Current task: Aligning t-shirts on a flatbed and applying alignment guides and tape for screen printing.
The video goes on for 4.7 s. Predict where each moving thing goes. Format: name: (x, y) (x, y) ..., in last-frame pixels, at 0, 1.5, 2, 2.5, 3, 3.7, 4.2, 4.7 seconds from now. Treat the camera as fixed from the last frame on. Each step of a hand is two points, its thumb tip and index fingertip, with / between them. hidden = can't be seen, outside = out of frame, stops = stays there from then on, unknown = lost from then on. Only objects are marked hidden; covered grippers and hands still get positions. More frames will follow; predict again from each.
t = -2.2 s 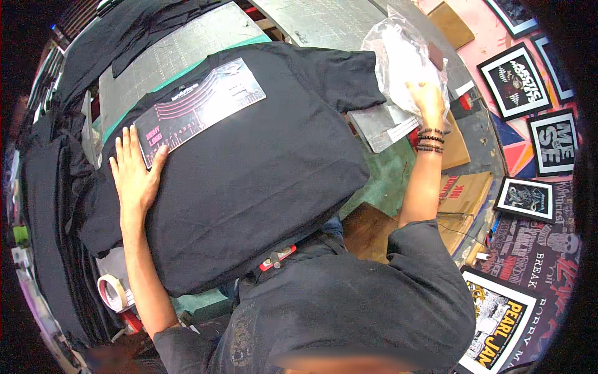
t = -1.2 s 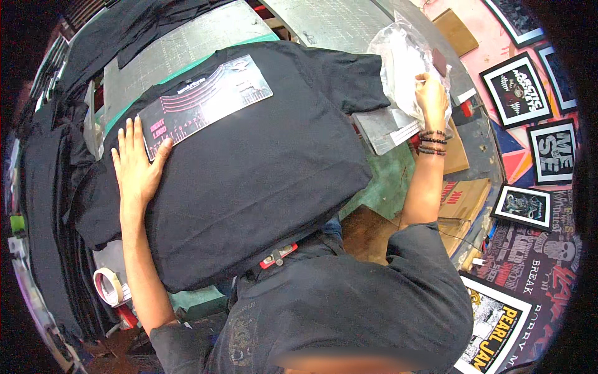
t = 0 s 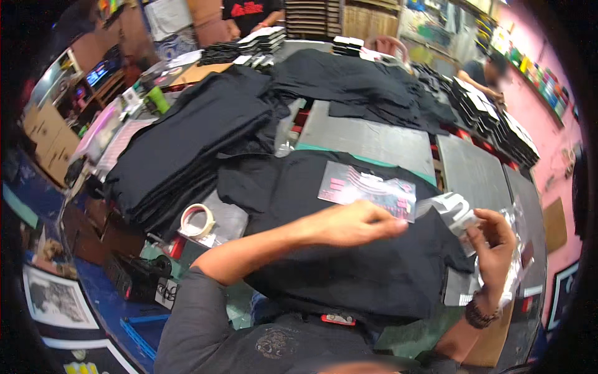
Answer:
clear transfer strip with white kenduricinta lettering: (452, 211) (399, 228) (376, 225) (366, 227) (361, 225) (361, 222) (359, 233) (361, 223)
left hand: (396, 228)/(394, 218) (359, 243)/(367, 200) (324, 222)/(329, 207) (308, 228)/(312, 202) (304, 223)/(306, 205) (303, 219)/(306, 204) unknown
right hand: (470, 230)/(475, 212) (454, 211)/(456, 200) (443, 220)/(446, 220) (414, 242)/(420, 230) (413, 247)/(419, 234) stops

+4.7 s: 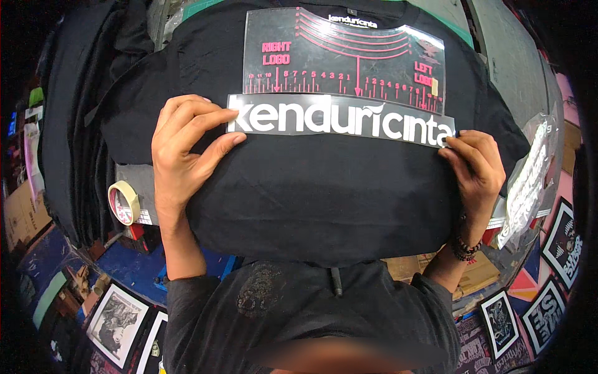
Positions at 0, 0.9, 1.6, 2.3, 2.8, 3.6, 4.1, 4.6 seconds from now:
clear transfer strip with white kenduricinta lettering: (344, 117) (345, 118) (351, 118) (347, 118) (347, 115) (349, 107) (350, 103) (346, 106)
left hand: (238, 136)/(230, 111) (239, 136)/(231, 112) (235, 136)/(228, 113) (238, 136)/(231, 110) (340, 165)/(347, 132) (277, 110)/(230, 50) (279, 108)/(227, 49) (273, 107)/(223, 50)
right hand: (444, 151)/(454, 139) (447, 151)/(456, 138) (441, 152)/(450, 139) (444, 150)/(450, 138) (396, 145)/(391, 131) (415, 122)/(459, 81) stops

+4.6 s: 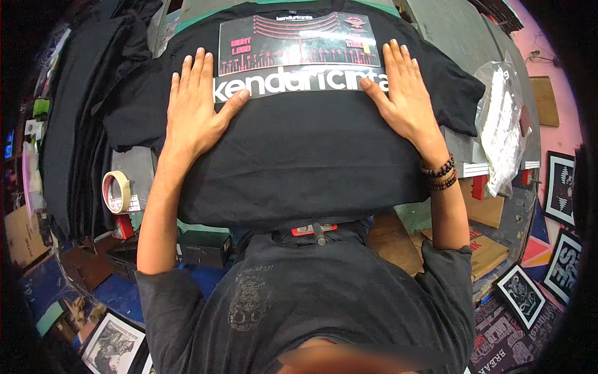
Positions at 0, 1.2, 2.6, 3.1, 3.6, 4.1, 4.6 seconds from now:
right hand: (363, 83)/(391, 46) (379, 75)/(392, 46) (361, 85)/(391, 45) (361, 88)/(391, 47) (355, 91)/(390, 50) (356, 91)/(390, 50) unknown

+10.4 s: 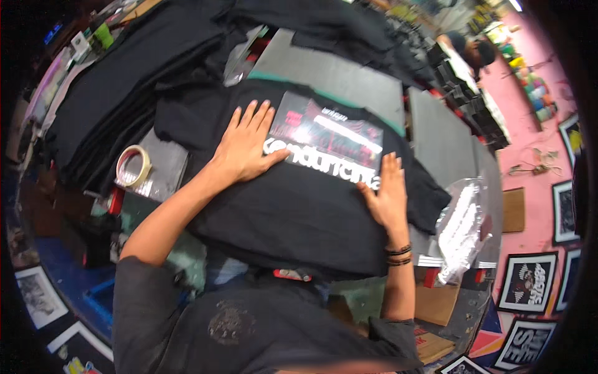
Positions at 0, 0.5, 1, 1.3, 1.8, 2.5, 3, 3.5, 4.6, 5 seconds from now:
right hand: (357, 184)/(390, 156) (353, 185)/(388, 159) (349, 188)/(388, 159) (350, 188)/(388, 160) (354, 187)/(389, 158) (362, 177)/(389, 155) (373, 175)/(388, 156) unknown

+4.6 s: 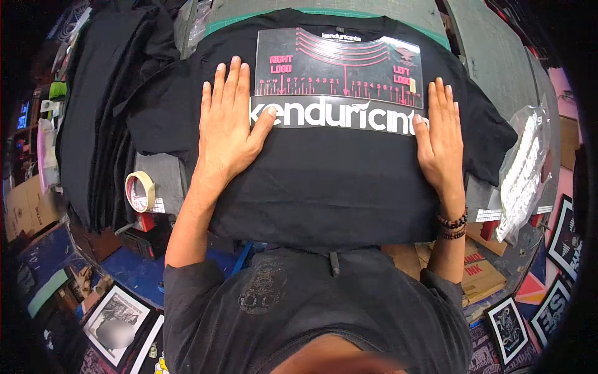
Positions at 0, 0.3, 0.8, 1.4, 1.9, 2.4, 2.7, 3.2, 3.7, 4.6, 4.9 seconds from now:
roll of masking tape: (140, 192) (140, 192) (140, 192) (146, 194) (140, 187) (236, 114) (263, 104) (241, 119) (236, 151) (135, 210) (135, 210)
short piece of masking tape: hidden hidden hidden hidden hidden hidden hidden (334, 95) (347, 119) (363, 151) (348, 186)
right hand: (418, 117)/(434, 85) (418, 116)/(435, 84) (426, 110)/(436, 80) (516, 207)/(515, 133) unknown

